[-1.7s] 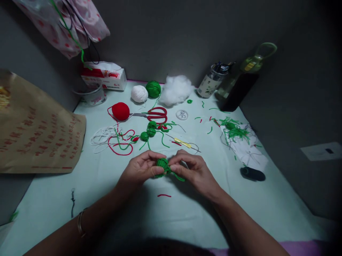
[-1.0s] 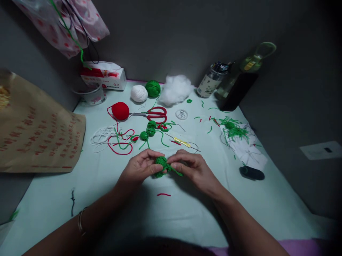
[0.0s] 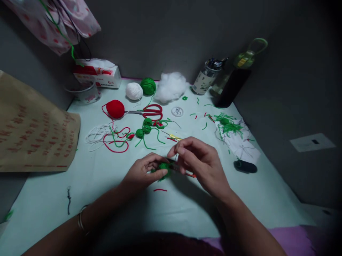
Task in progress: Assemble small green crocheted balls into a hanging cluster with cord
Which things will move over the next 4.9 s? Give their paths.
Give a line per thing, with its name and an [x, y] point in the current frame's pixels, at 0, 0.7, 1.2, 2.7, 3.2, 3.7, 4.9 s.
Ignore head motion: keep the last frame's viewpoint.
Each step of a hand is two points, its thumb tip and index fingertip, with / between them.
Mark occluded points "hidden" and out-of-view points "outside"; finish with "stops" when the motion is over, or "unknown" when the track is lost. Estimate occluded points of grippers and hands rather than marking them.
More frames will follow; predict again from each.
green crocheted ball with coiled cord and loop: [164, 169] [163, 166] [156, 160] [156, 169] [165, 172] [159, 166] [155, 160]
metal yarn needle: [177, 154] [183, 149] [165, 160] hidden [177, 146] [204, 130] [163, 160]
green yarn strand: hidden [175, 160] hidden hidden [170, 178] [185, 150] hidden
left hand: [167, 172]/[166, 164] [164, 164]/[168, 156] [160, 161]/[158, 154] [163, 173]/[163, 167] [169, 179]/[170, 167] [162, 170]/[160, 161] [158, 163]/[153, 155]
right hand: [174, 150]/[173, 156] [185, 149]/[184, 151] [173, 162]/[168, 165] [165, 162]/[160, 166] [175, 142]/[176, 152] [207, 132]/[207, 131] [166, 162]/[164, 166]

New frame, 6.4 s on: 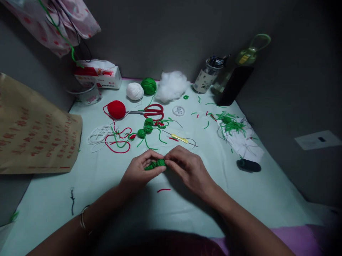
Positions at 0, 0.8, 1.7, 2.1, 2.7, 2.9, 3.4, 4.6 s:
green crocheted ball with coiled cord and loop: [159, 164] [165, 174] [156, 159] [159, 162] [157, 162] [160, 167] [166, 173] [166, 173]
red-handled thread snips: [183, 168] [183, 168] [182, 154] [169, 163] [176, 157] stops
metal yarn needle: hidden [193, 136] hidden hidden hidden hidden [173, 135] [243, 125]
green yarn strand: hidden [186, 152] [163, 145] [163, 146] [164, 146] [162, 143] [156, 137] [206, 127]
left hand: [167, 168]/[162, 160] [169, 173]/[167, 172] [160, 160]/[161, 147] [163, 166]/[165, 151] [162, 165]/[164, 150] [164, 169]/[168, 156] [140, 141]/[138, 142] [186, 107]/[183, 107]
right hand: [167, 162]/[166, 166] [193, 132]/[198, 138] [185, 153]/[181, 160] [170, 164]/[171, 174] [179, 153]/[174, 157] [172, 147]/[165, 144] [180, 140]/[175, 141] [241, 132]/[240, 133]

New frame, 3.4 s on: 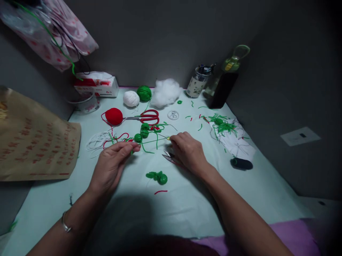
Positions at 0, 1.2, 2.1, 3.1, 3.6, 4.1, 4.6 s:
small green crocheted ball: [144, 133] [144, 133] [144, 133] [160, 148] [170, 158] stops
metal yarn needle: [167, 138] [226, 125] [191, 136] [169, 151] stops
green yarn strand: [152, 141] [198, 129] stops
left hand: [135, 144]/[134, 145] [178, 112]/[175, 111] [153, 128]/[153, 130] [166, 142]/[172, 145] [166, 151]/[173, 142] [168, 153]/[175, 143] [167, 154]/[175, 143]
right hand: [175, 142]/[170, 144] [225, 132]/[224, 133] [194, 139]/[191, 143] [171, 153]/[171, 157] [173, 149]/[172, 153] [173, 151]/[169, 153] [173, 151]/[167, 153]

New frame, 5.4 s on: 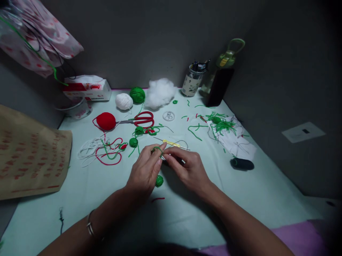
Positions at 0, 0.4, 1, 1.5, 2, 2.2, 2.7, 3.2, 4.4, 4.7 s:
green crocheted ball with coiled cord and loop: [159, 181] [159, 181] [159, 181] [159, 181] [159, 181] [159, 181] [159, 181] [159, 181] [156, 179] [155, 160]
small green crocheted ball: [165, 162] [165, 161] [164, 162] [164, 161] [155, 163] [155, 164] [154, 162] [155, 160] [168, 159] [167, 162]
metal yarn needle: [162, 153] [165, 152] [163, 152] [164, 151] [160, 154] [162, 152] [163, 150] [166, 150] [186, 139] [180, 137]
left hand: [159, 160]/[167, 143] [158, 159]/[167, 145] [156, 159]/[167, 144] [156, 157]/[165, 149] [157, 153]/[155, 156] [158, 154]/[154, 158] [153, 152]/[149, 154] [154, 147]/[151, 151] [154, 185]/[162, 179] [158, 157]/[161, 153]
right hand: [167, 156]/[161, 158] [167, 154]/[161, 157] [165, 154]/[162, 158] [166, 154]/[163, 158] [164, 158]/[160, 161] [166, 157]/[162, 160] [170, 153]/[165, 157] [172, 151]/[168, 155] [189, 136]/[187, 143] [181, 142]/[179, 143]

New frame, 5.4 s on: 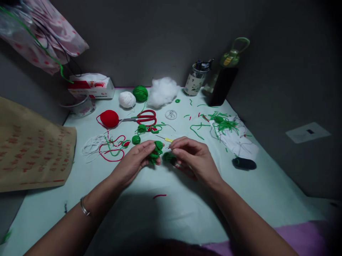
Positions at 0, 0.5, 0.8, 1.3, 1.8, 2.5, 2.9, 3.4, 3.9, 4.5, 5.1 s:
green crocheted ball with coiled cord and loop: [156, 151] [169, 145] [174, 141] [155, 150] [162, 155] [166, 155] [165, 158] [164, 158] [164, 159] [162, 157] [161, 158]
metal yarn needle: [170, 147] [175, 143] [178, 140] [183, 136] [166, 155] hidden hidden hidden hidden [167, 154] [167, 154]
left hand: [158, 144]/[161, 149] [164, 157]/[161, 152] [162, 154]/[161, 154] [159, 148]/[154, 148] [163, 152]/[155, 155] [164, 153]/[163, 157] [165, 153]/[163, 157] [165, 154]/[162, 158] stops
right hand: [172, 151]/[173, 152] [173, 147]/[175, 148] [180, 141]/[182, 141] [181, 140]/[183, 141] [165, 158]/[167, 161] [171, 149]/[175, 151] [170, 151]/[174, 152] [170, 151]/[168, 152] [169, 152]/[168, 153] [172, 153]/[167, 156] [172, 152]/[166, 156]

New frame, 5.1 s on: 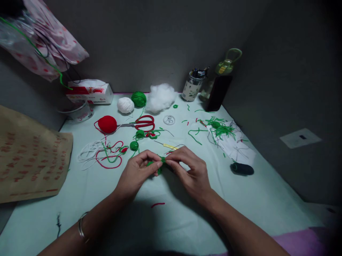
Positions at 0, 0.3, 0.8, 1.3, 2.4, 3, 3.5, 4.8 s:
green crocheted ball with coiled cord and loop: [159, 166] [162, 166] [160, 166] [159, 164] [162, 184] [159, 194] [158, 198] [159, 168]
small green crocheted ball: hidden hidden hidden hidden [167, 166] [167, 195] [164, 199] [159, 158]
metal yarn needle: [165, 161] hidden hidden hidden [169, 159] [175, 152] [176, 152] [173, 154]
left hand: [164, 163]/[160, 163] [162, 159]/[160, 161] [162, 158]/[159, 163] [161, 158]/[158, 160] [169, 171]/[163, 175] [173, 180]/[168, 183] [172, 186]/[167, 187] [157, 153]/[166, 158]
right hand: [171, 159]/[164, 163] [169, 160]/[163, 162] [166, 162]/[164, 173] [164, 164]/[162, 177] [168, 163]/[171, 165] [177, 151]/[179, 157] [181, 149]/[183, 155] [180, 148]/[181, 149]

